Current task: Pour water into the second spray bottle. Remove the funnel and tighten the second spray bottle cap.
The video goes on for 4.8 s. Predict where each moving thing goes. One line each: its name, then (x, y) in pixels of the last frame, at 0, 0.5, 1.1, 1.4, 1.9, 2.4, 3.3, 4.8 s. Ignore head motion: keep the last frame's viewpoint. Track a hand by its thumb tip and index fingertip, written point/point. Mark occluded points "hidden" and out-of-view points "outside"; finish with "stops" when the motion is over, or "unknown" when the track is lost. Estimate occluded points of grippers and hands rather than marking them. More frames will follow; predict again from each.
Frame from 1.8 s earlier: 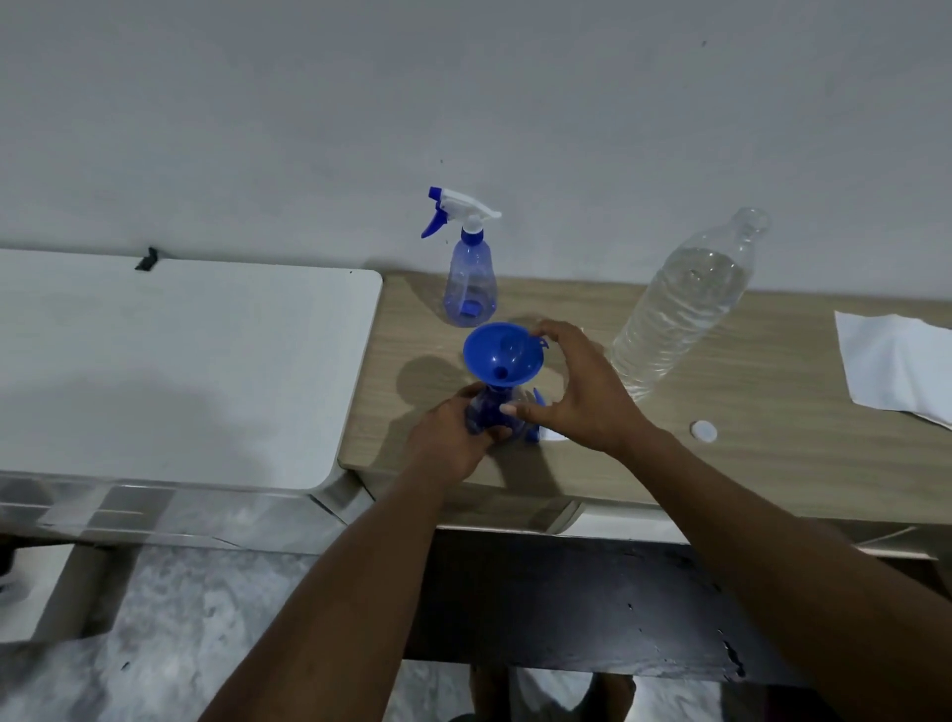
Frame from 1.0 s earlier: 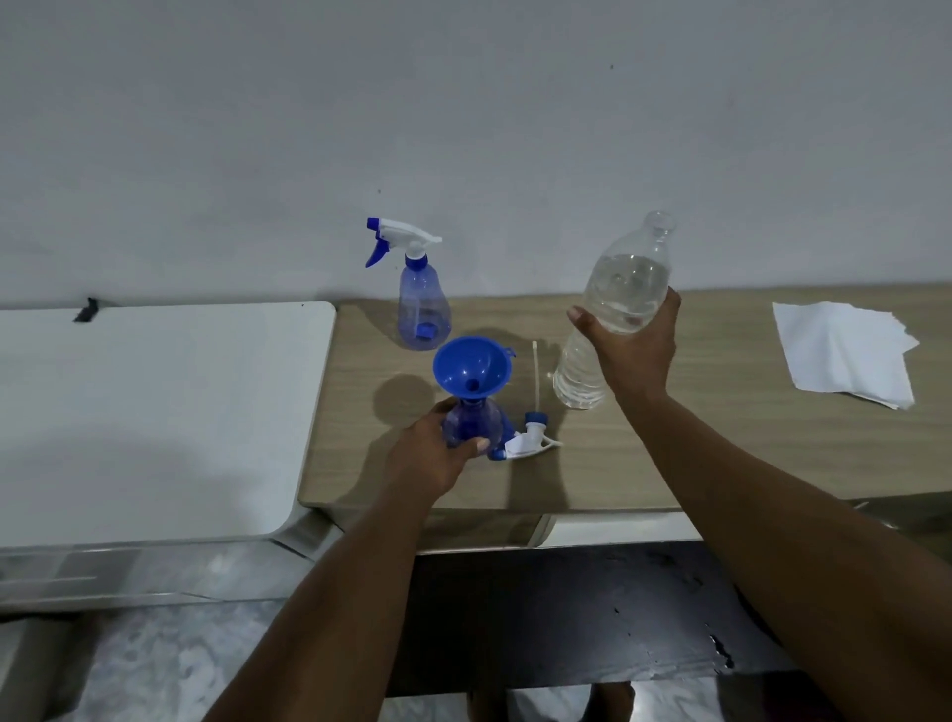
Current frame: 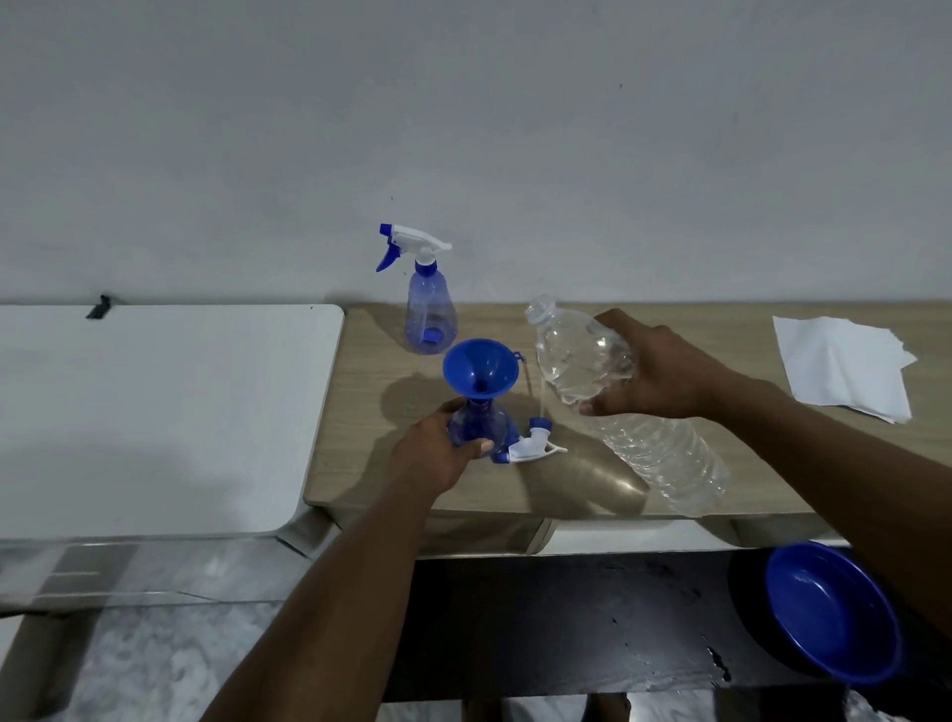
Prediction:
round blue spray bottle: (479, 426) (479, 425) (480, 425) (480, 426) (480, 425) (480, 425) (479, 424) (459, 430)
blue funnel: (480, 369) (480, 369) (480, 369) (480, 369) (480, 369) (480, 369) (480, 369) (447, 375)
clear plastic water bottle: (625, 405) (635, 421) (643, 416) (648, 414) (651, 410) (645, 406) (603, 327) (613, 323)
left hand: (496, 446)/(476, 407) (495, 445)/(474, 407) (493, 443)/(470, 402) (494, 442)/(471, 403) (494, 444)/(471, 404) (494, 444)/(473, 405) (493, 443)/(473, 404) (463, 443)/(447, 407)
right hand: (581, 412)/(587, 327) (580, 426)/(571, 348) (584, 427)/(568, 344) (587, 426)/(571, 346) (589, 420)/(572, 334) (592, 415)/(581, 328) (567, 335)/(637, 282) (456, 411)/(425, 345)

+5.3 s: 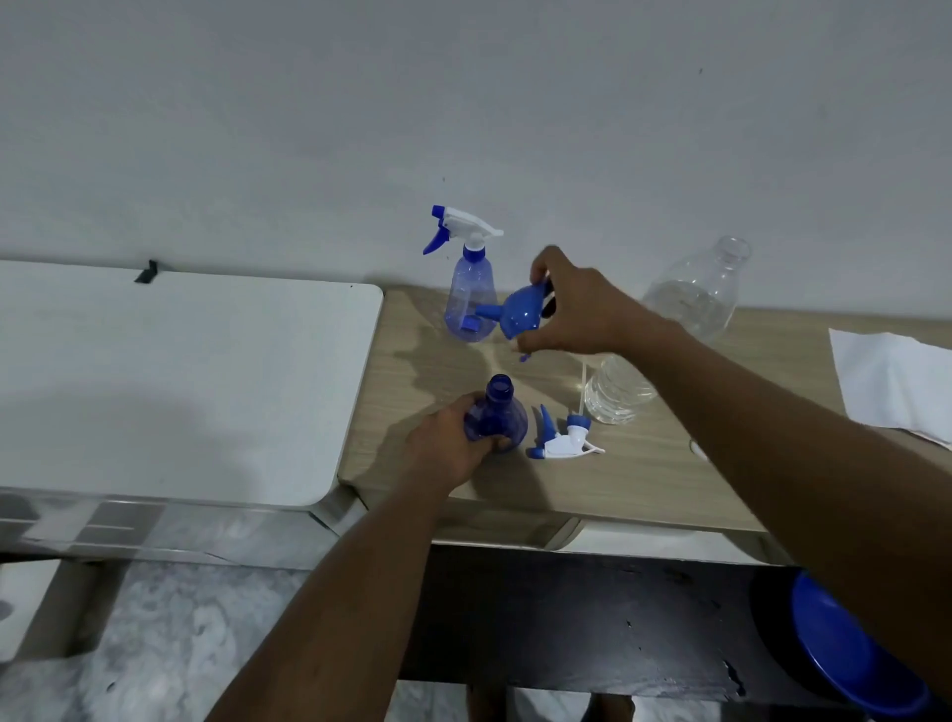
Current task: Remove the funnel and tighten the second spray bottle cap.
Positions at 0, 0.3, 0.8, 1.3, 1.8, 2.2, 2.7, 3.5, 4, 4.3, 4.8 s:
white and blue spray head: (568, 442) (568, 442) (561, 442) (562, 408) (540, 253) (492, 338) (482, 361) (485, 363) (493, 363) stops
blue funnel: (519, 313) (524, 358) (518, 391) stops
right hand: (515, 353)/(534, 290) (505, 380)/(546, 351) (543, 437)/(557, 408) (570, 418)/(570, 403) (562, 239)/(549, 251) (492, 333)/(501, 344) (491, 385)/(489, 362) (480, 395)/(490, 361) (486, 400)/(497, 360) (488, 398)/(500, 361) (494, 400)/(502, 361)

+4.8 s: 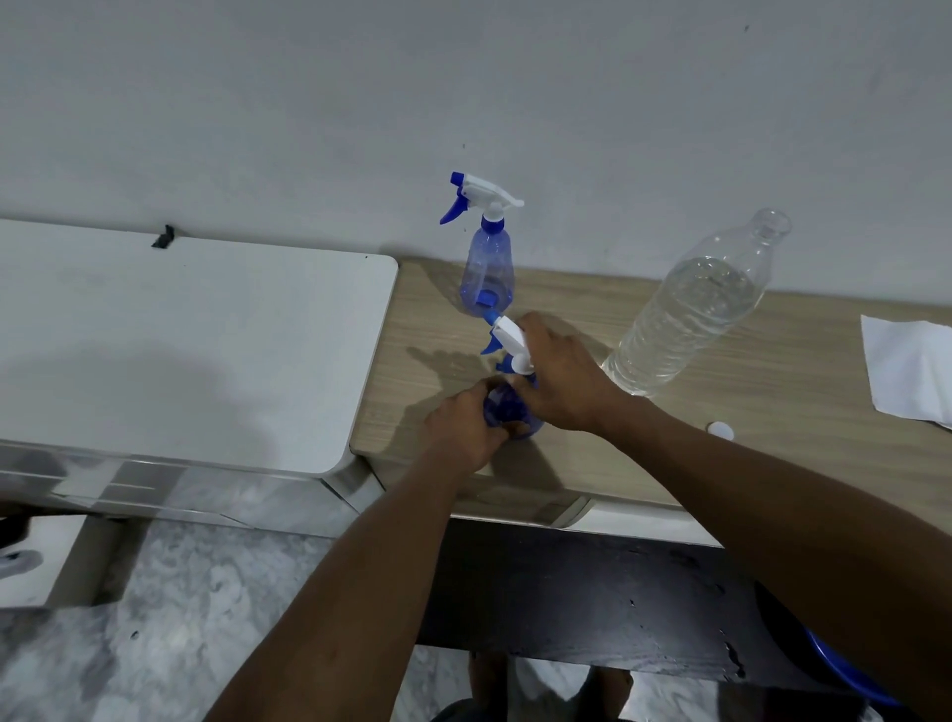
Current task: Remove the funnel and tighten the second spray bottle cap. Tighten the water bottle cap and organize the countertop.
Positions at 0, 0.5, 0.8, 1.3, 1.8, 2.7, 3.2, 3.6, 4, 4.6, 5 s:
round blue spray bottle: (512, 408) (514, 410) (574, 444) (680, 496) (668, 491) (554, 309) (556, 290) stops
white and blue spray head: (510, 339) (517, 341) (556, 342) (610, 383) (599, 385) (555, 209) (558, 225) (553, 223) (567, 227) stops
clear plastic water bottle: (695, 305) (695, 305) (695, 305) (695, 305) (695, 305) (695, 305) (695, 305) (695, 305) (695, 305) (725, 305) (730, 308)
white bottle cap: (720, 430) (720, 430) (720, 430) (720, 430) (720, 430) (720, 430) (720, 430) (720, 430) (720, 430) (749, 357) (776, 290)
left hand: (528, 425)/(505, 386) (524, 426)/(503, 394) (576, 453)/(568, 422) (397, 399)/(405, 382) (405, 384)/(415, 368) (450, 293)/(460, 283) (480, 284)/(486, 266) (482, 286)/(485, 266) (516, 329)/(526, 313) (703, 361)/(656, 304) (700, 361)/(653, 312)
right hand: (508, 375)/(517, 336) (497, 378)/(526, 351) (530, 354)/(529, 339) (578, 396)/(583, 411) (565, 399)/(566, 402) (553, 223)/(569, 221) (562, 232)/(571, 229) (564, 242)/(571, 209) (602, 321)/(594, 313) (721, 437)/(705, 423) (727, 435)/(718, 429)

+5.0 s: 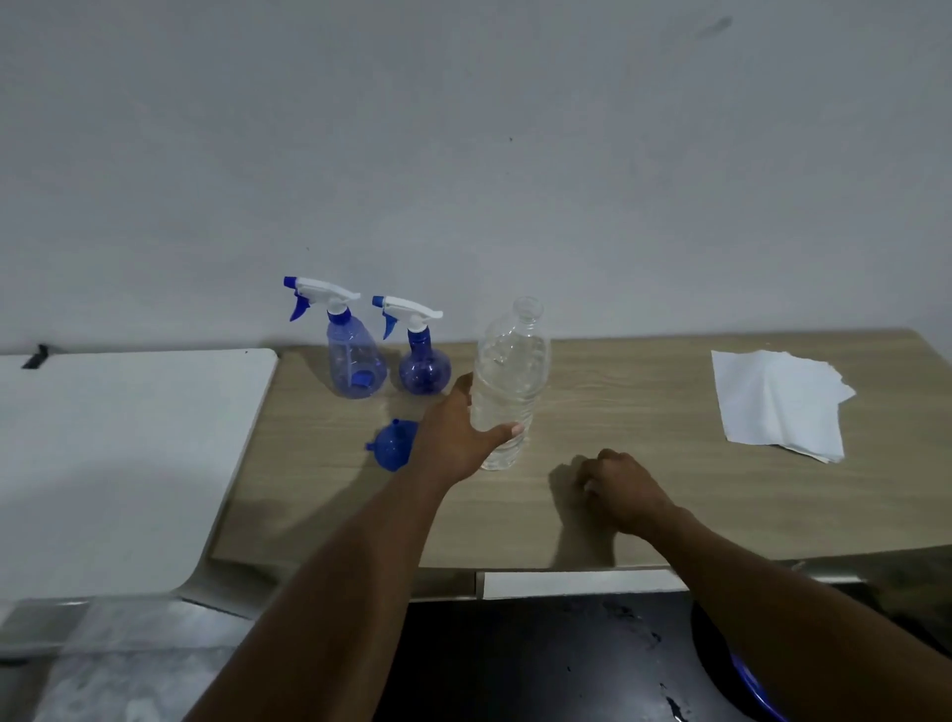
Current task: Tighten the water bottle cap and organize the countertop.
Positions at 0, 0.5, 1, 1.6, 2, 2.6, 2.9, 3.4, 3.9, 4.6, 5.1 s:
blue funnel: (393, 445) (393, 445) (393, 445) (393, 445) (393, 445) (393, 445) (413, 446) (459, 415) (502, 372) (499, 377) (481, 373)
clear plastic water bottle: (509, 383) (509, 385) (509, 386) (509, 384) (506, 385) (505, 386) (503, 384) (534, 363) (568, 310) stops
white bottle cap: (554, 358) (541, 261) (526, 303) (524, 304) (523, 307) (526, 307) (525, 307) (562, 279) (592, 230) (602, 226) (602, 220)
left hand: (523, 426)/(486, 382) (523, 424)/(487, 383) (521, 424)/(485, 383) (520, 424)/(486, 385) (522, 425)/(487, 387) (492, 438)/(452, 375) (409, 428)/(408, 400) (444, 391)/(452, 385) (488, 346)/(496, 337) (491, 352)/(493, 342) (535, 378)/(533, 369)
right hand: (589, 486)/(583, 480) (539, 254)/(528, 255) (507, 315)/(505, 294) (496, 310)/(546, 301) (485, 312)/(549, 310) (493, 313)/(545, 304) (493, 311)/(533, 300) (531, 277)/(562, 278) (565, 227)/(588, 225) (579, 235)/(592, 222) (633, 310)/(645, 316)

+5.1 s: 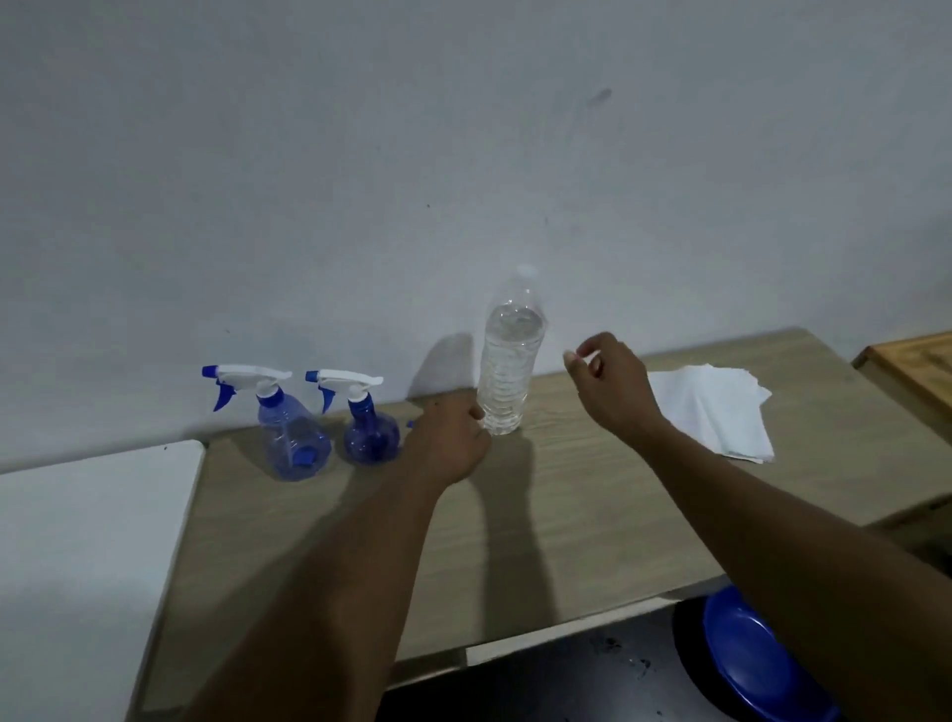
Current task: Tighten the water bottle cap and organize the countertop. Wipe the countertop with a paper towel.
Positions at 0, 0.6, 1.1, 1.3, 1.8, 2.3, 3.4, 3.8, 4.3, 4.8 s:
white paper towel: (714, 409) (714, 409) (714, 409) (833, 362) (839, 360) (847, 349) (695, 414) (567, 486) (378, 529) (300, 554)
left hand: (485, 433)/(483, 423) (622, 484)/(613, 463) (703, 422)/(663, 416) (697, 430)/(664, 417) (690, 399)/(695, 403) (689, 372)/(696, 368) (594, 407)/(592, 390) (505, 441)/(497, 426) (356, 497)/(335, 470) (317, 507)/(310, 504)
right hand: (569, 354)/(580, 357) (736, 476)/(750, 474) (778, 397)/(772, 402) (780, 387)/(768, 393) (759, 394)/(747, 402) (764, 379)/(750, 382) (634, 411)/(631, 393) (552, 483)/(549, 487) (442, 479)/(444, 463) (391, 476)/(380, 479)

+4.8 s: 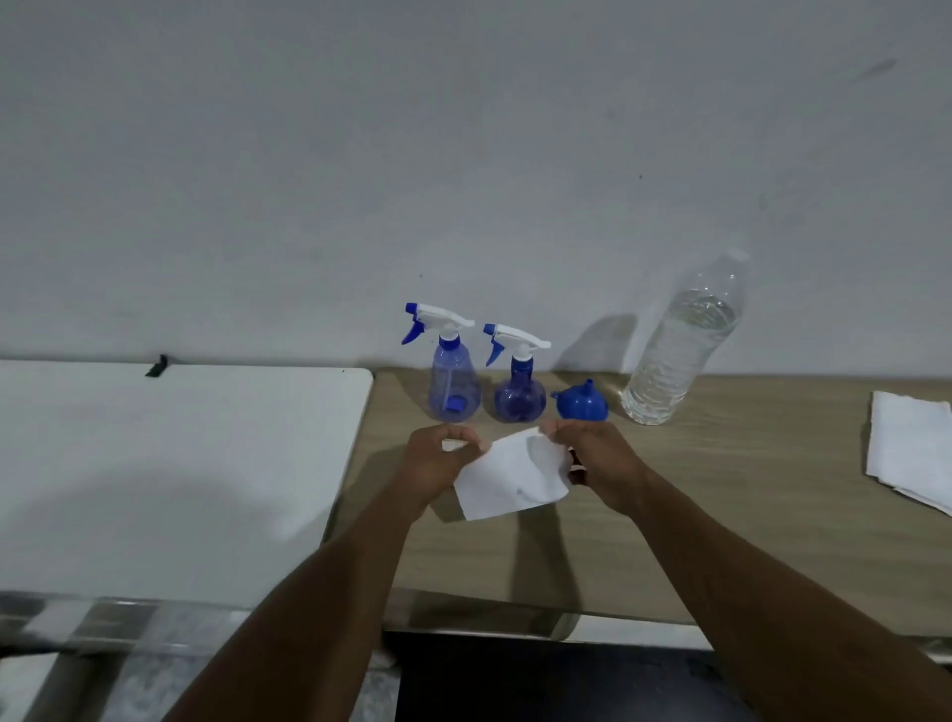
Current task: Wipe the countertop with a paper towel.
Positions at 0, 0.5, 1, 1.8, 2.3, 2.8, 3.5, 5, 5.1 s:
white paper towel: (510, 473) (493, 473) (463, 421) (475, 447) (469, 438) (551, 440) (669, 478) (671, 501) (745, 515)
left hand: (483, 446)/(476, 442) (442, 468)/(439, 463) (407, 427)/(405, 418) (363, 510)/(363, 475) (392, 506)/(392, 470) (449, 514)/(446, 477) (525, 536)/(522, 494) (515, 575)/(516, 536) (566, 594)/(566, 556)
right hand: (554, 434)/(540, 435) (548, 473)/(541, 469) (515, 431)/(512, 423) (438, 477)/(432, 447) (472, 471)/(462, 440) (515, 478)/(519, 439) (620, 496)/(661, 468) (638, 548)/(647, 496) (706, 559)/(717, 512)

